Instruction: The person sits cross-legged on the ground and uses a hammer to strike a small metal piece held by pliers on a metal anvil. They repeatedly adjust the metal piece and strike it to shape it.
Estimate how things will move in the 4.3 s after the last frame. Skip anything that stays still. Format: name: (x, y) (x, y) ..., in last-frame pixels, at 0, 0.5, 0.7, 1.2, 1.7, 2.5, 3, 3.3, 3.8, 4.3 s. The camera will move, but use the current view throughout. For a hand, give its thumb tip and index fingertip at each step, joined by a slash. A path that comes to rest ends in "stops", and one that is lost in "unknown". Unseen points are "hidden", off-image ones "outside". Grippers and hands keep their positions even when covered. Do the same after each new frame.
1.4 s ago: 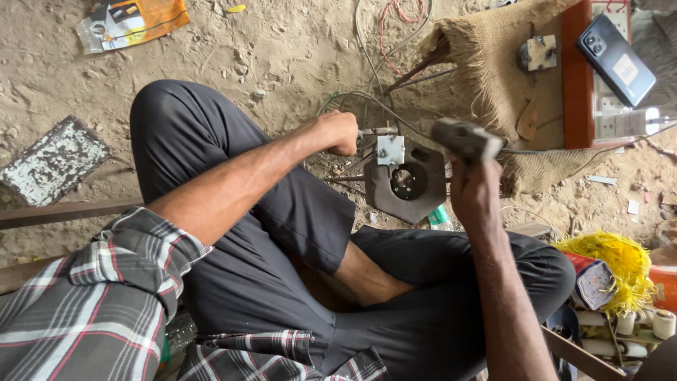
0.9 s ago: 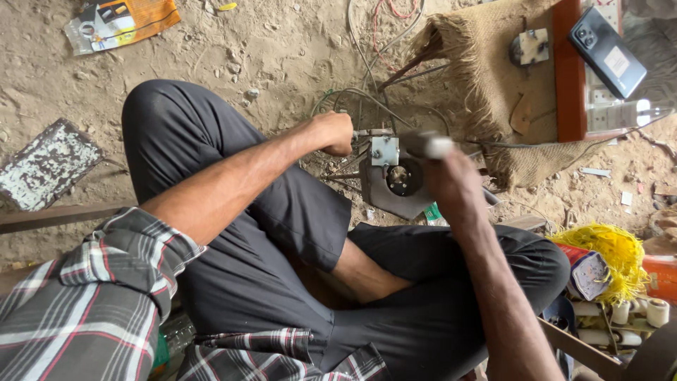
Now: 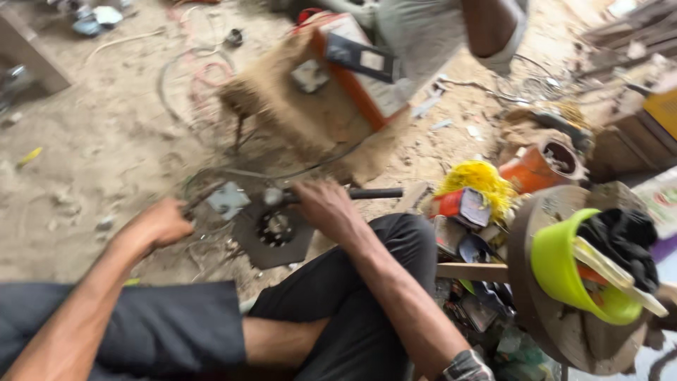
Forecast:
ball-peen hammer: (292, 197) (299, 201) (296, 204) (286, 198) (266, 207) (268, 210) stops
metal pliers: (195, 203) (207, 214) (210, 220) (236, 229) (225, 228) (223, 228) (227, 227) (222, 228) (219, 226) (217, 226)
small square metal piece: (227, 200) (239, 215) (238, 221) (266, 234) (254, 232) (254, 233) (259, 234) (255, 233) stops
left hand: (189, 225)/(186, 209) (209, 233)/(194, 239) (207, 241)/(184, 246) (221, 248)/(212, 249) (214, 246)/(216, 242) (216, 247)/(218, 246) (226, 248)/(220, 245) (218, 250)/(205, 248) (214, 248)/(205, 246) (217, 244)/(216, 235)
right hand: (292, 204)/(297, 191) (302, 212)/(306, 201) (294, 213)/(304, 200) (288, 201)/(291, 197) (266, 217)/(282, 210) (271, 220)/(286, 215) (272, 226)/(284, 216) (271, 227)/(282, 218) (268, 218)/(286, 213) (271, 221)/(286, 214)

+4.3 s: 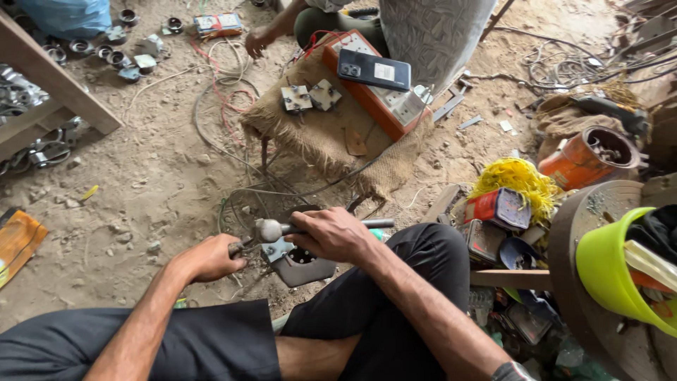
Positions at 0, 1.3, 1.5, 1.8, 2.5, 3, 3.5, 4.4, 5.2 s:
ball-peen hammer: (288, 230) (292, 236) (292, 226) (280, 253) (295, 240) (309, 223) (323, 219) (326, 227) (321, 225)
small square metal piece: (277, 249) (284, 252) (279, 245) (279, 241) (272, 235) stops
left hand: (244, 263)/(242, 254) (242, 274)/(237, 270) (239, 270)/(231, 271) (235, 268)/(234, 265) (225, 264)/(223, 266) (222, 263)/(224, 262) (221, 264)/(227, 263) (227, 263)/(230, 258) (226, 261)/(232, 252)
right hand: (289, 240)/(304, 231) (290, 245)/(308, 239) (293, 237)/(294, 228) (282, 261)/(291, 245) (297, 252)/(309, 243) (308, 233)/(324, 222) (322, 232)/(335, 228) (325, 240)/(329, 223) (328, 238)/(333, 214)

